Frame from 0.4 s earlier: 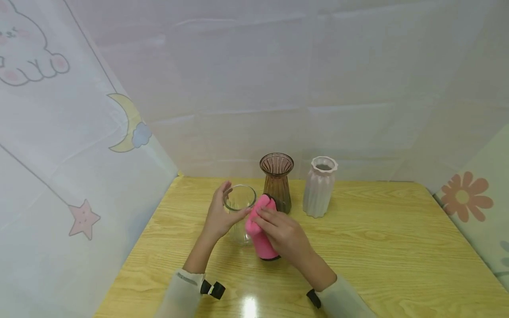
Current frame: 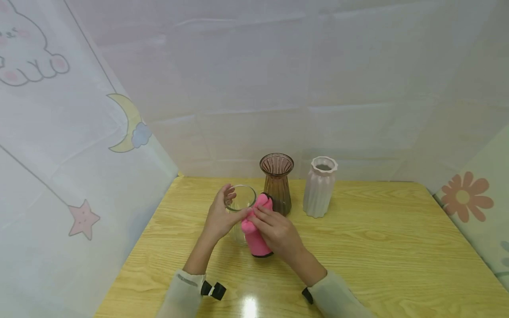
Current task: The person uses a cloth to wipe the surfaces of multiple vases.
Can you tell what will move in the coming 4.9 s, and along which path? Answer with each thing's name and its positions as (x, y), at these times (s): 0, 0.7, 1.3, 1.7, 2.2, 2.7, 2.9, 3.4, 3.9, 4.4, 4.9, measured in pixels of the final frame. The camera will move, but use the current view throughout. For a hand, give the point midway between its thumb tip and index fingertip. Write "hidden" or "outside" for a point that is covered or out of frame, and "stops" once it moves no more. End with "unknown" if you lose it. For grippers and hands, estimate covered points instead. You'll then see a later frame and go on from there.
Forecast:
pink cloth: (257, 227) (257, 232) (260, 242) (263, 248) (260, 227) (255, 227) (254, 230) (257, 238) (258, 238) (253, 226) (254, 234)
right hand: (257, 221) (255, 227) (255, 236) (256, 242) (259, 223) (253, 222) (254, 226) (254, 235) (257, 235) (252, 222) (253, 228)

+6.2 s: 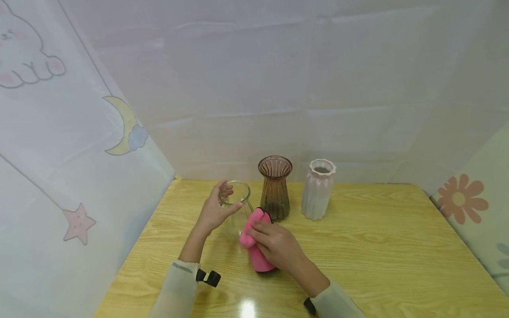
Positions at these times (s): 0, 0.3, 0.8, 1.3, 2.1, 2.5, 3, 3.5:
pink cloth: (257, 240) (259, 238) (269, 235) (284, 230) (306, 227) (310, 228) stops
clear glass vase: (237, 210) (237, 207) (237, 204) (235, 200) (233, 194) (231, 192) stops
left hand: (239, 192) (238, 189) (238, 184) (236, 180) (232, 174) (230, 173) (239, 158) (271, 155)
right hand: (254, 237) (260, 234) (273, 230) (290, 225) (315, 221) (320, 222) stops

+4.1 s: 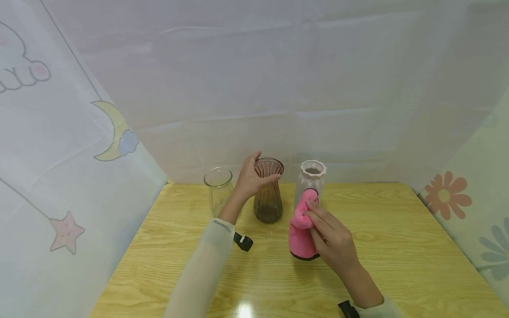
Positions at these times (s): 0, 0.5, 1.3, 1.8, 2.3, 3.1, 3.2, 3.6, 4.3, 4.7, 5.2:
pink cloth: (302, 226) (300, 227) (296, 227) (285, 226) (273, 228) (267, 242) (267, 244) (270, 254) (274, 259) (272, 241) (268, 230)
brown ribbed glass vase: (268, 191) (268, 191) (267, 198) (262, 210) (258, 218) (251, 223) stops
left hand: (275, 162) (273, 166) (273, 175) (270, 186) (267, 195) (258, 201) (257, 201) (254, 201) (254, 201) (249, 197) (254, 201)
right hand: (312, 220) (309, 221) (304, 222) (292, 220) (279, 223) (268, 236) (268, 239) (268, 248) (271, 250) (275, 235) (271, 227)

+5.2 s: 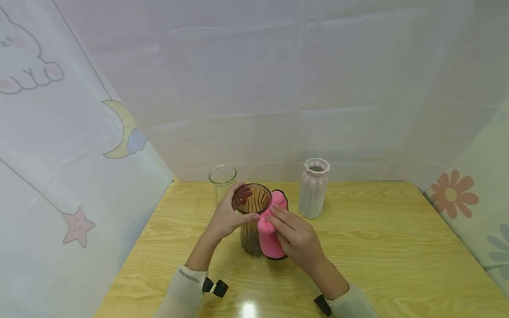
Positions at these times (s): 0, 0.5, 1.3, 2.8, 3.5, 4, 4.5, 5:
pink cloth: (271, 226) (268, 232) (272, 248) (265, 234) (270, 251) (271, 252) (268, 230) (263, 229)
left hand: (257, 198) (257, 199) (254, 197) (253, 198) (251, 196) (248, 192) (251, 195) (252, 196)
right hand: (274, 223) (270, 227) (270, 244) (266, 229) (268, 245) (270, 241) (269, 227) (265, 225)

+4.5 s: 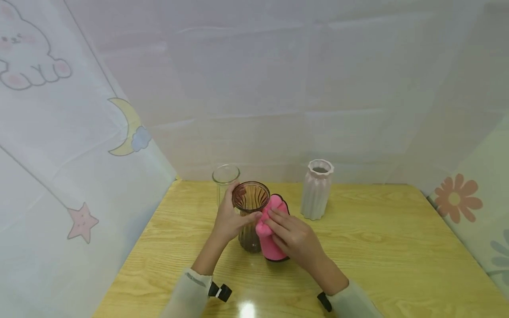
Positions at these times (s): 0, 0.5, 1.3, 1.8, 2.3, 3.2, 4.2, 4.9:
pink cloth: (271, 230) (267, 229) (269, 245) (272, 253) (272, 238) (266, 233) (272, 252) (272, 231)
right hand: (272, 226) (268, 225) (268, 240) (268, 246) (272, 231) (267, 228) (266, 246) (272, 226)

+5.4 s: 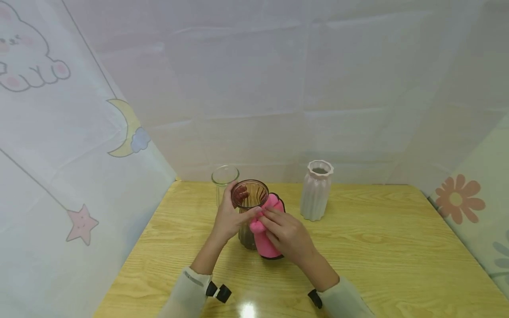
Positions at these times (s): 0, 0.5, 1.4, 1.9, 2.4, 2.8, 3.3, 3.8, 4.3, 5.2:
pink cloth: (266, 227) (267, 236) (272, 251) (270, 235) (267, 225) (265, 227) (266, 240) (270, 248) (272, 251) (268, 223)
right hand: (265, 221) (267, 230) (268, 245) (270, 229) (266, 219) (266, 222) (266, 233) (265, 242) (270, 240) (268, 217)

